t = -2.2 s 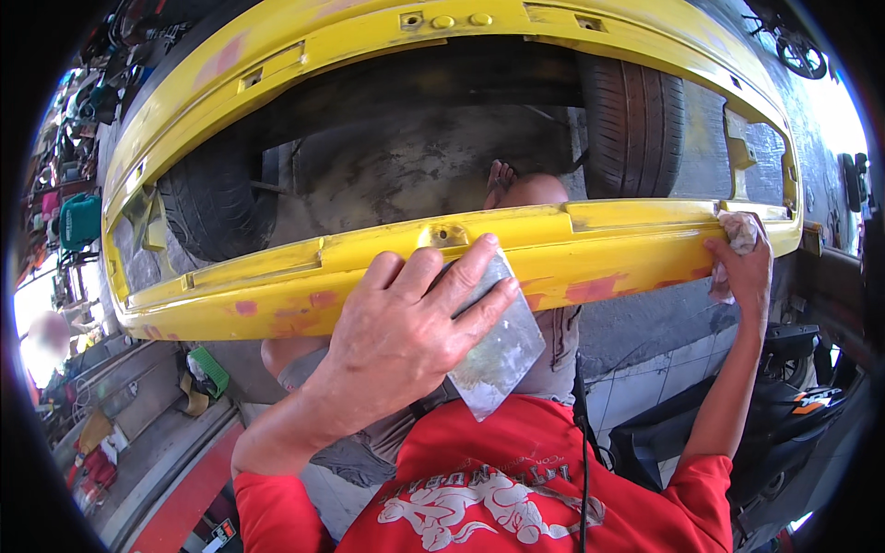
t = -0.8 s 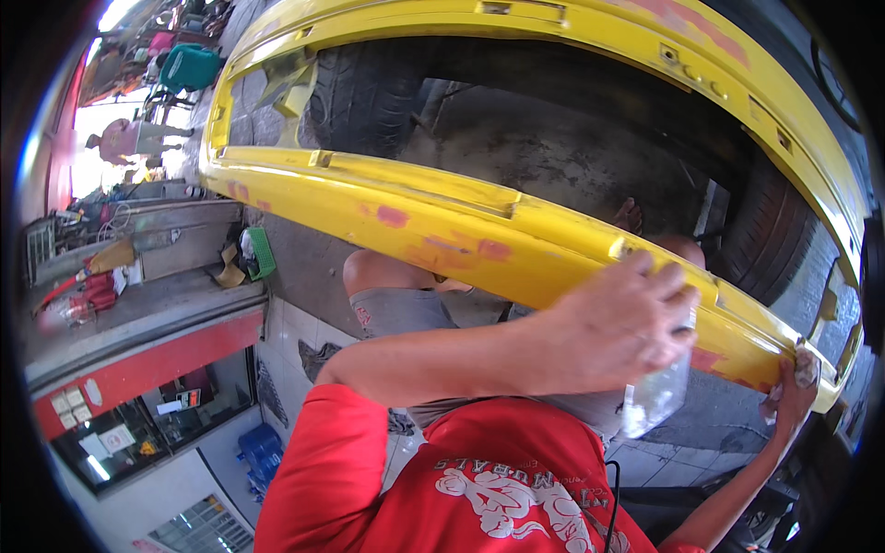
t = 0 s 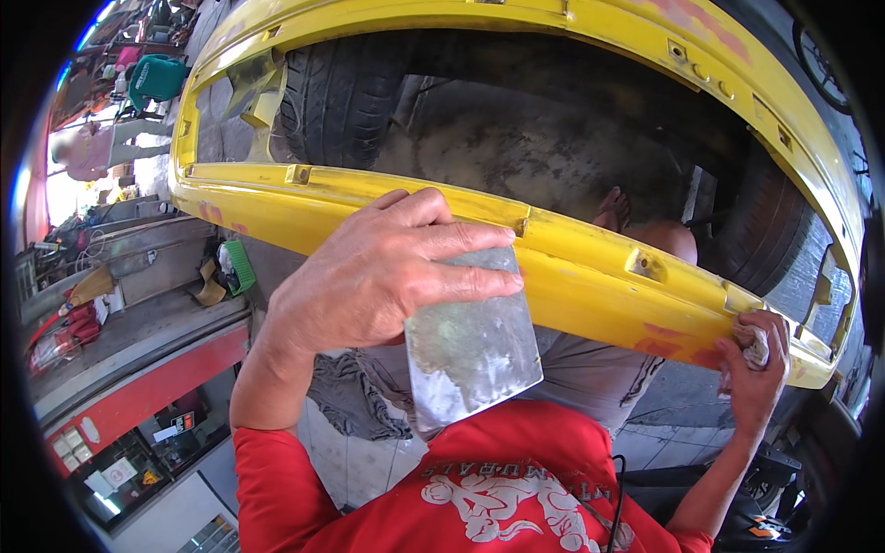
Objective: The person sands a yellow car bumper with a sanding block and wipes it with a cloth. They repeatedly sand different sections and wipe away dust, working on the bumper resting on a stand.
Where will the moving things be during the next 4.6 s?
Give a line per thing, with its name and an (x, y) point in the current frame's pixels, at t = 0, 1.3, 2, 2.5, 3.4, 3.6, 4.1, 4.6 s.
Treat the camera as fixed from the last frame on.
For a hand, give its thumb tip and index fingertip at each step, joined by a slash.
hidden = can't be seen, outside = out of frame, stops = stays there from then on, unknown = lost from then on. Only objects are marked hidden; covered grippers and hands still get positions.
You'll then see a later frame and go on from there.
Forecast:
gray square sandpaper sheet: (467, 329) (424, 318) (423, 312) (457, 327) (495, 335) (535, 353) (362, 347) (410, 310)
crumpled white cloth: (748, 351) (755, 351) (757, 347) (756, 346) (752, 347) (752, 347) (514, 264) (722, 349)
left hand: (432, 295)/(500, 283) (410, 292)/(477, 278) (422, 281)/(488, 279) (437, 287)/(507, 291) (491, 294)/(561, 304) (513, 307)/(578, 314) (371, 328)/(389, 287) (390, 286)/(440, 263)
right hand: (724, 347)/(747, 326) (727, 356)/(750, 331) (732, 355)/(754, 332) (731, 357)/(751, 332) (719, 352)/(747, 330) (725, 347)/(747, 328) (463, 294)/(436, 237) (701, 352)/(713, 321)

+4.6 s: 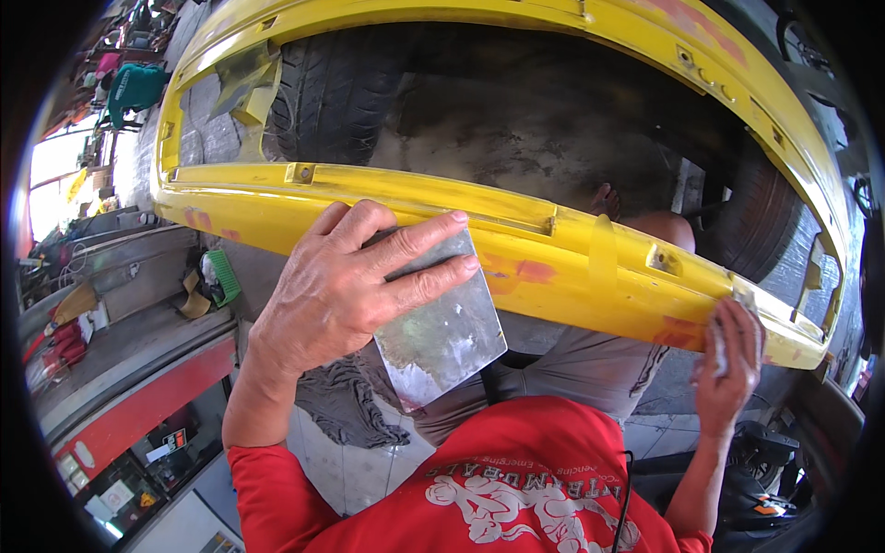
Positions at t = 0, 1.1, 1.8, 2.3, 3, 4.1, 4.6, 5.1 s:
gray square sandpaper sheet: (434, 315) (467, 323) (612, 371) (497, 321) (316, 237) (383, 258) (357, 253) (433, 263)
crumpled white cloth: (727, 335) (733, 333) (730, 335) (491, 252) (687, 305) stops
left hand: (411, 291)/(465, 264) (444, 304)/(487, 283) (594, 342)/(632, 316) (380, 420)/(384, 338) (347, 239)/(347, 226) (430, 265)/(427, 254) (425, 261)/(419, 254) (479, 280)/(470, 268)
right hand: (708, 339)/(718, 309) (723, 321)/(734, 309) (720, 324)/(731, 306) (460, 286)/(415, 234) (669, 329)/(665, 287) (674, 332)/(673, 290) stops

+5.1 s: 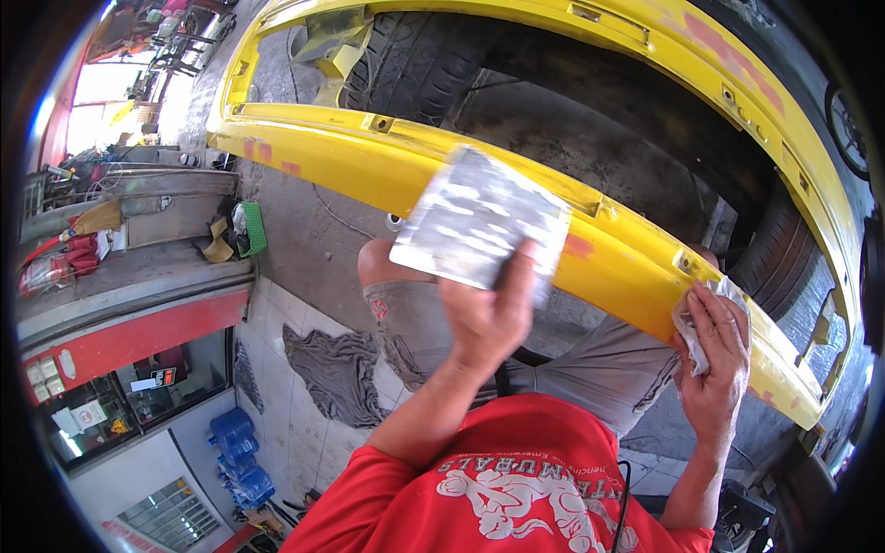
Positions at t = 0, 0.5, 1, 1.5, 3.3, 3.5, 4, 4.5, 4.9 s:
gray square sandpaper sheet: (484, 225) (511, 213) (375, 201) (272, 271) (272, 199) (300, 195) (230, 178) (215, 185) (267, 172)
crumpled white cloth: (707, 324) (708, 325) (665, 315) (396, 184) (492, 329) (515, 303) (560, 250) (596, 204) (598, 198)
left hand: (524, 249)/(516, 238) (546, 245)/(536, 228) (410, 228)/(393, 202) (287, 278)/(277, 258) (252, 220)/(294, 173) (253, 205)/(330, 185) (257, 173)/(263, 173) (236, 155)/(245, 158) (282, 142)/(295, 127)
right hand: (690, 347)/(692, 298) (680, 346)/(688, 305) (626, 322)/(651, 272) (364, 210)/(358, 164) (505, 332)/(489, 304) (570, 282)/(574, 262) (610, 248)/(608, 234) (586, 212)/(591, 202) (592, 210)/(595, 198)

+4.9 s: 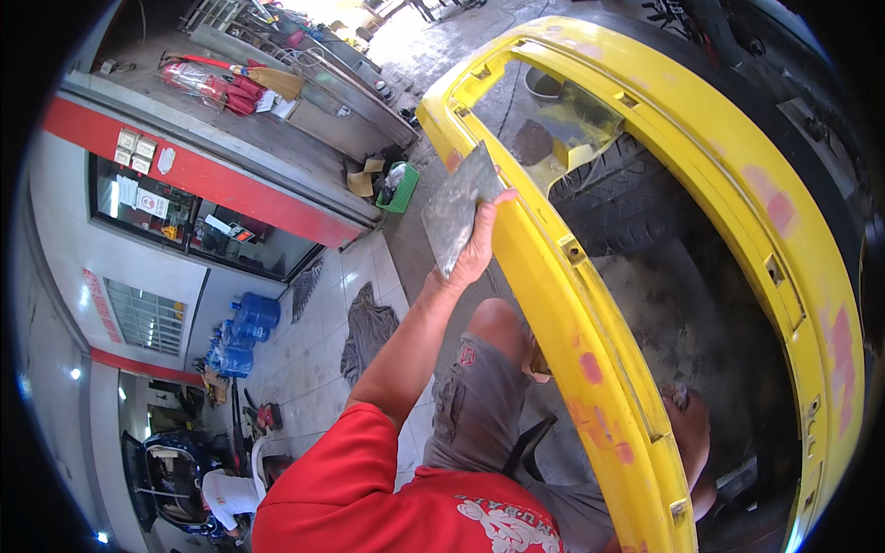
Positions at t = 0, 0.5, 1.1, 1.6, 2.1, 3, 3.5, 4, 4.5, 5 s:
gray square sandpaper sheet: (460, 207) (470, 258) (455, 251) (531, 283) (519, 277) (424, 160) (447, 194) (430, 170) (441, 161) (468, 176)
left hand: (490, 197)/(506, 185) (506, 251)/(526, 229) (476, 261)/(480, 232) (512, 275)/(545, 260) (493, 270)/(538, 265) (444, 162)/(447, 159) (459, 189)/(453, 179) (447, 162)/(447, 159) (457, 156)/(454, 151) (485, 182)/(477, 166)
right hand: (666, 403)/(676, 393) (665, 405)/(673, 395) (669, 406)/(675, 392) (666, 404)/(670, 393) (663, 404)/(669, 393) (660, 398)/(663, 397) (650, 426)/(659, 386) (655, 402)/(668, 375) (660, 394)/(673, 375) (662, 397)/(675, 380)

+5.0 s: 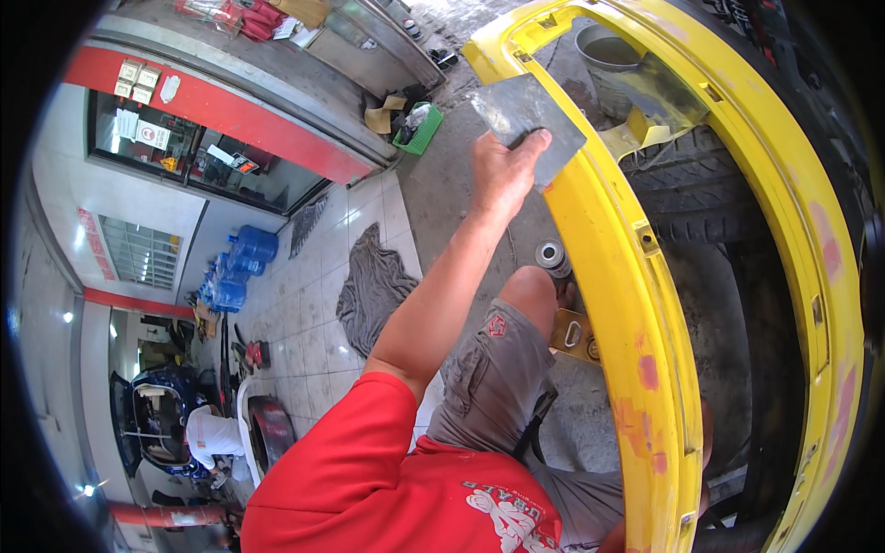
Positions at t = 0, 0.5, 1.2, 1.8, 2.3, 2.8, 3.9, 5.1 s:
gray square sandpaper sheet: (528, 127) (465, 96) (510, 76) (557, 125) (571, 158) (558, 159) (603, 247) (626, 281)
left hand: (548, 138)/(540, 118) (471, 101)/(468, 84) (542, 102)/(508, 56) (582, 153)/(568, 101) (588, 196)/(580, 135) (588, 185)/(572, 127) (613, 270)/(624, 206) (634, 324)/(654, 263)
right hand: (680, 400)/(694, 384) (681, 399)/(693, 386) (681, 396)/(692, 384) (680, 396)/(690, 384) (680, 396)/(690, 385) (678, 399)/(688, 388) (674, 401)/(683, 391) (668, 403)/(677, 393)

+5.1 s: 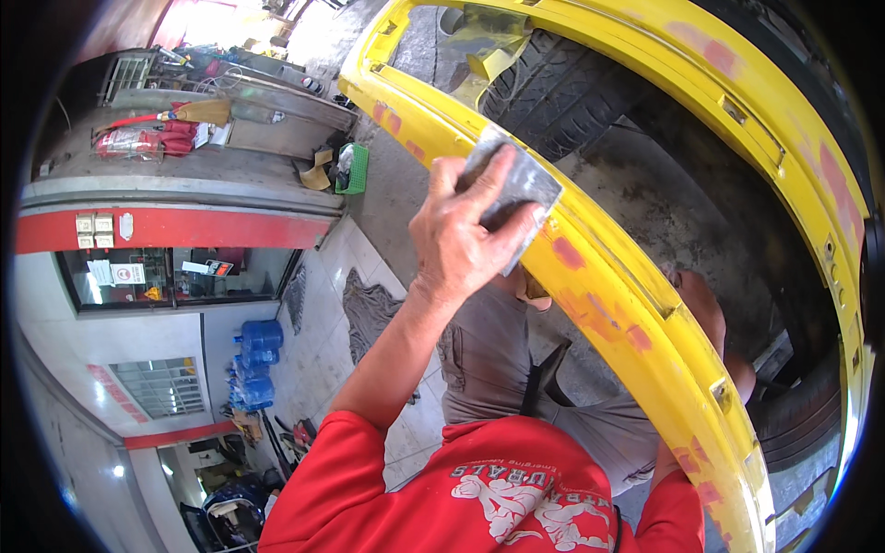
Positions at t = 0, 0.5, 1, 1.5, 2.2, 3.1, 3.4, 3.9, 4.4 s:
gray square sandpaper sheet: (507, 191) (573, 240) (590, 246) (440, 189) (444, 135) (385, 83) (390, 132) (399, 214) (416, 219)
crumpled white cloth: (673, 279) (671, 274) (670, 274) hidden hidden hidden hidden (507, 287) (414, 108)
left hand: (544, 225)/(520, 161) (579, 269)/(576, 201) (612, 292)/(612, 218) (449, 217)/(418, 154) (435, 155)/(451, 121) (380, 99)/(385, 76) (353, 79)/(354, 62) (399, 209)/(399, 204) (413, 220)/(414, 215)
right hand: (659, 294)/(667, 282) (656, 294)/(663, 284) (658, 289)/(667, 279) (657, 292)/(671, 282) (664, 295)/(678, 285) (677, 303)/(687, 292) (655, 318)/(662, 307) (496, 322)/(492, 253) (420, 137)/(407, 92)

